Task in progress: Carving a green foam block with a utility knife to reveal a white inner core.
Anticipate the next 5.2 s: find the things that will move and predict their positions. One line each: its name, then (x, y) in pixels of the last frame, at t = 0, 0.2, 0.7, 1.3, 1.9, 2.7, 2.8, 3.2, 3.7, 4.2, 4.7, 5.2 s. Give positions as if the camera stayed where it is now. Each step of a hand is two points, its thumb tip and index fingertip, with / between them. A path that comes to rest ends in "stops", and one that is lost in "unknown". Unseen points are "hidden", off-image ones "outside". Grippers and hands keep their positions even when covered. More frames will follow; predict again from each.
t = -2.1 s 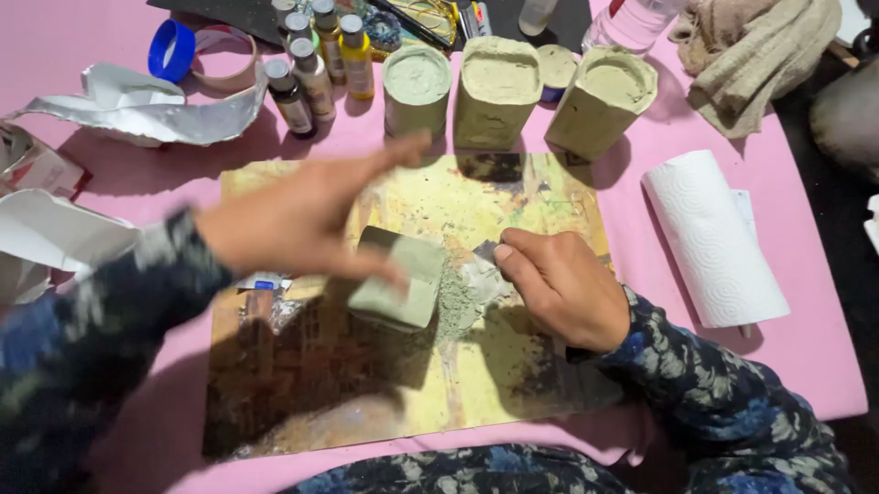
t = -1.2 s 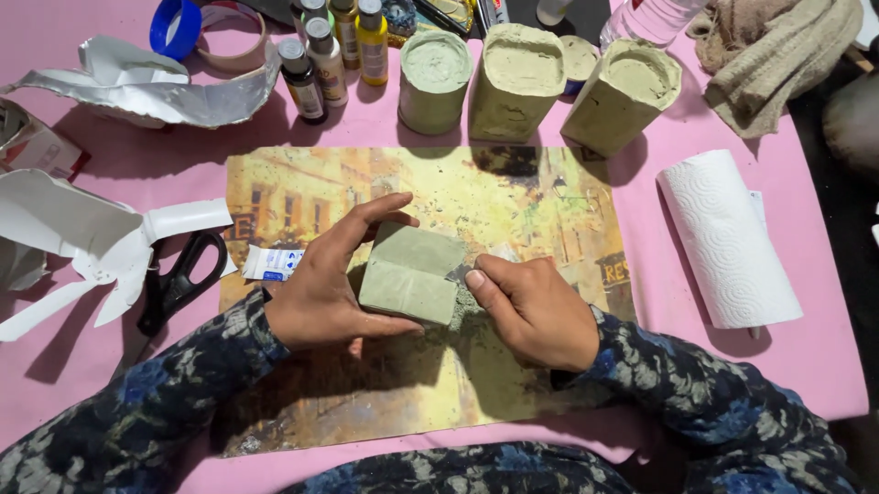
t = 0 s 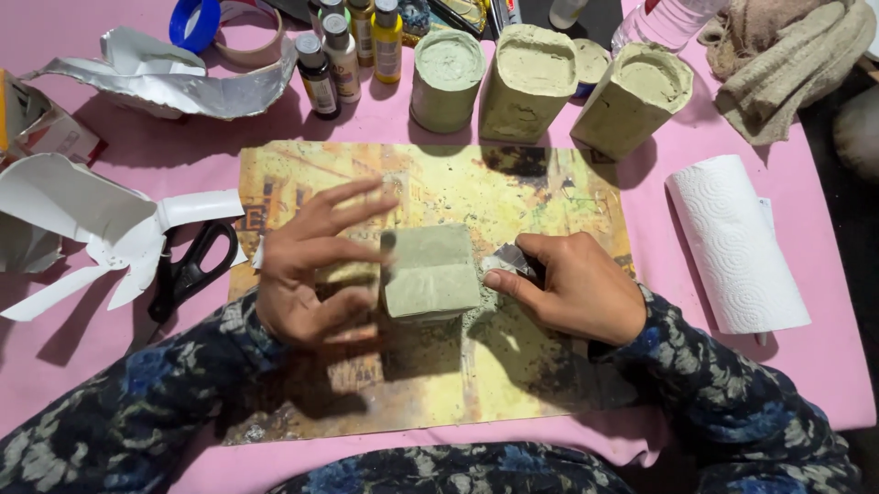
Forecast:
green block with white core: (430, 274) (430, 274) (426, 258) (423, 269) (417, 289) (387, 267) (387, 267) (400, 276) (396, 280) (369, 263) (373, 280) (368, 281)
red utility knife: (522, 263) (521, 257) (521, 211) (515, 228) (495, 258) (557, 301) (556, 309) (554, 302) (549, 301) (554, 324) (532, 333) (498, 301)
left hand: (372, 301)/(385, 264) (356, 296)/(381, 270) (412, 317)/(415, 193) (416, 284)/(410, 226) (427, 299)/(401, 230) (403, 341)/(358, 192) (392, 330)/(351, 211) (382, 333)/(398, 228) (392, 342)/(349, 220) (324, 312)/(389, 199) (322, 327)/(414, 203) (361, 316)/(388, 212)
right hand: (490, 280)/(532, 280) (494, 270)/(526, 270) (530, 201)/(541, 238) (515, 225)/(538, 256) (499, 253)/(522, 275) (535, 196)/(505, 225) (520, 213)/(498, 246) (521, 225)/(508, 251) (519, 226)/(508, 252) (508, 257)/(502, 282) (488, 308)/(503, 325) (484, 305)/(500, 311)

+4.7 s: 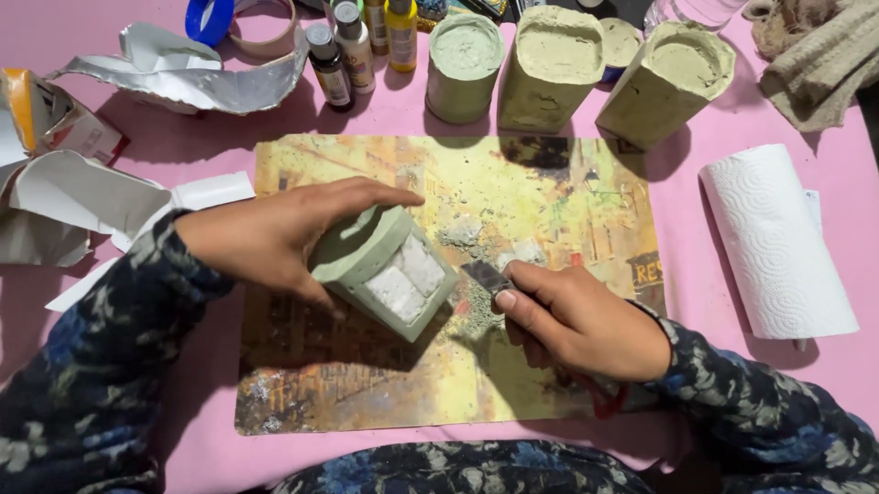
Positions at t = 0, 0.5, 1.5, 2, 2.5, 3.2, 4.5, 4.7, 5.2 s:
green block with white core: (386, 272) (380, 273) (407, 278) (406, 279) (405, 280) (406, 280) (402, 293) (408, 289) (414, 289)
red utility knife: (549, 329) (515, 294) (485, 281) (475, 279) (475, 279) (475, 274) (583, 301) (581, 294) (618, 263)
left hand: (335, 318)/(427, 193) (373, 309)/(402, 202) (409, 324)/(414, 209) (410, 323)/(416, 211) (411, 325)/(414, 210) (412, 326)/(416, 213) (413, 348)/(362, 245) (419, 344)/(367, 244) (419, 350)/(381, 243)
right hand: (503, 302)/(519, 320) (500, 298)/(517, 304) (492, 298)/(498, 289) (488, 297)/(500, 289) (481, 292)/(501, 291) (483, 288)/(498, 297) (542, 210)/(529, 252) (543, 225)/(537, 240) (593, 201)/(573, 214)

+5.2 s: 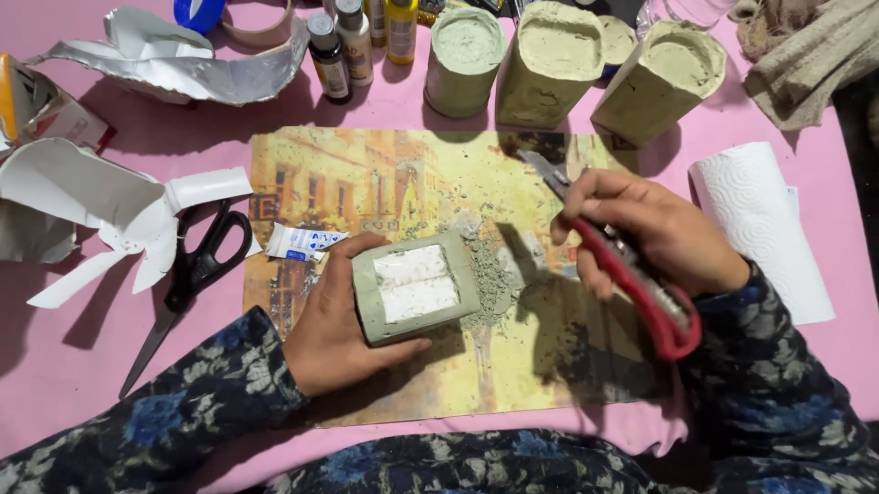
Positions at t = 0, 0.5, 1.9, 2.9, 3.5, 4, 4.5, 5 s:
green block with white core: (415, 287) (430, 283) (430, 294) (435, 292) (434, 293) (430, 291) stops
red utility knife: (618, 261) (692, 209) (541, 367) (629, 358) (616, 323) (623, 358) (607, 373) (624, 292)
left hand: (420, 348)/(381, 240) (429, 340)/(393, 238) (435, 351)/(390, 248) (434, 351)/(388, 246) (433, 351)/(384, 243) (439, 363)/(389, 239) (425, 347)/(397, 269) (415, 366)/(402, 230)
right hand: (594, 199)/(573, 212) (696, 237)/(558, 183) (484, 320)/(471, 275) (533, 302)/(519, 266) (519, 292)/(501, 265) (522, 301)/(507, 267) (510, 342)/(487, 306) (513, 321)/(499, 281)

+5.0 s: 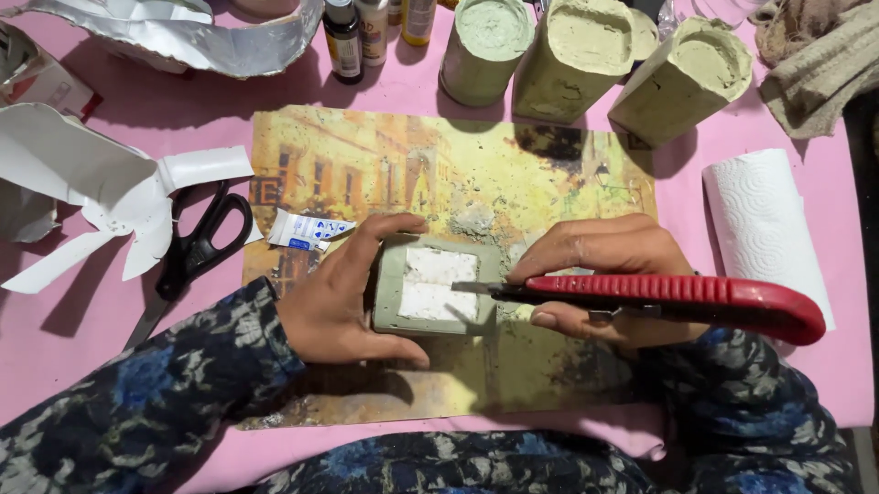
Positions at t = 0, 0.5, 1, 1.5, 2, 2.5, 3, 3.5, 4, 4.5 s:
red utility knife: (652, 299) (645, 315) (617, 229) (639, 282) (649, 374) (607, 378) (607, 359) (604, 336) (593, 321) (584, 287)
left hand: (422, 362)/(416, 222) (426, 355)/(420, 228) (424, 354)/(422, 230) (427, 350)/(419, 231) (446, 349)/(420, 236) stops
right hand: (533, 323)/(521, 281) (525, 320)/(506, 289) (508, 269)/(495, 258) (520, 292)/(509, 270) (524, 302)/(511, 285) (500, 298)/(493, 287) (488, 299)/(484, 287) (481, 299)/(480, 285) (475, 295)/(474, 284) (470, 298)/(469, 283)

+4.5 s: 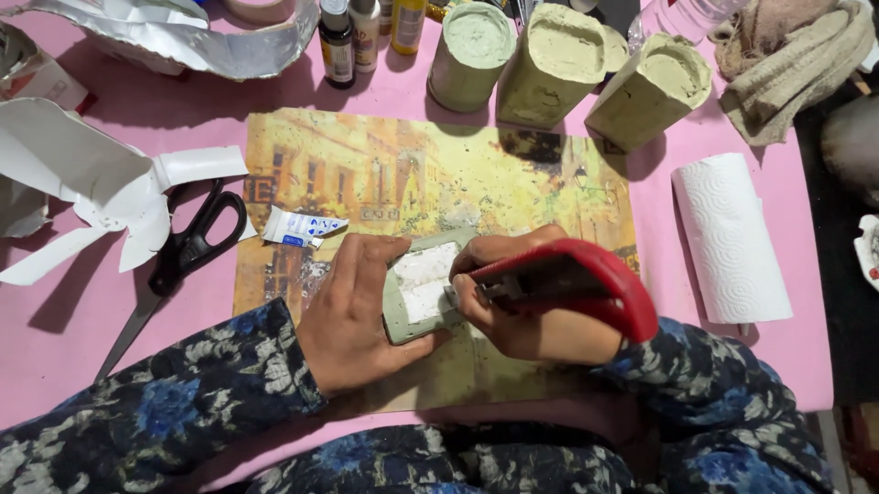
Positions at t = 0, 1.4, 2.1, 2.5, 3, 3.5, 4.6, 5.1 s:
green block with white core: (426, 285) (423, 300) (419, 300) (420, 301) (416, 301) (429, 297) (432, 296) (440, 305)
red utility knife: (563, 284) (595, 243) (560, 211) (548, 200) (572, 245) (680, 288) (671, 341) (625, 364)
left hand: (432, 340)/(402, 239) (407, 351)/(426, 249) (406, 351)/(421, 248) (408, 353)/(423, 249) (407, 355)/(424, 250) (421, 355)/(420, 251) (424, 367)/(447, 206) (450, 378)/(418, 237)
right hand: (455, 295)/(454, 281) (493, 278)/(476, 273) (466, 273)/(449, 276) (463, 265)/(452, 270) (467, 286)/(458, 285) (543, 277)/(526, 274) (559, 302)/(555, 272) (529, 303)/(522, 273)

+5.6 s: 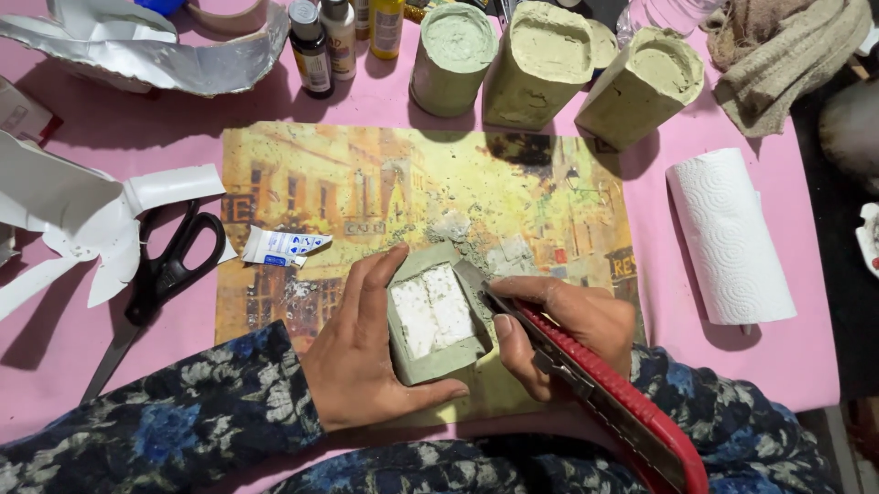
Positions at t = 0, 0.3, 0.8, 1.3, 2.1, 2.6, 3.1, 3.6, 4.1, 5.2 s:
red utility knife: (591, 384) (576, 385) (580, 383) (584, 380) (602, 266) (626, 312) (606, 303) (596, 237) (679, 276) (645, 311)
left hand: (455, 391)/(401, 245) (455, 385)/(404, 246) (453, 381)/(405, 250) (455, 381)/(407, 249) (451, 383)/(403, 249) (453, 384)/(405, 251) (452, 384)/(405, 250) (453, 385)/(406, 249) (457, 385)/(407, 246) outside/(215, 493)
right hand: (504, 303)/(503, 279) (496, 309)/(494, 283) (488, 301)/(482, 280) (495, 301)/(488, 279) (528, 257)/(504, 251) (534, 285)/(514, 265) (509, 288)/(490, 276) (495, 256)/(475, 258) (542, 267)/(518, 254) (550, 287)/(532, 266)

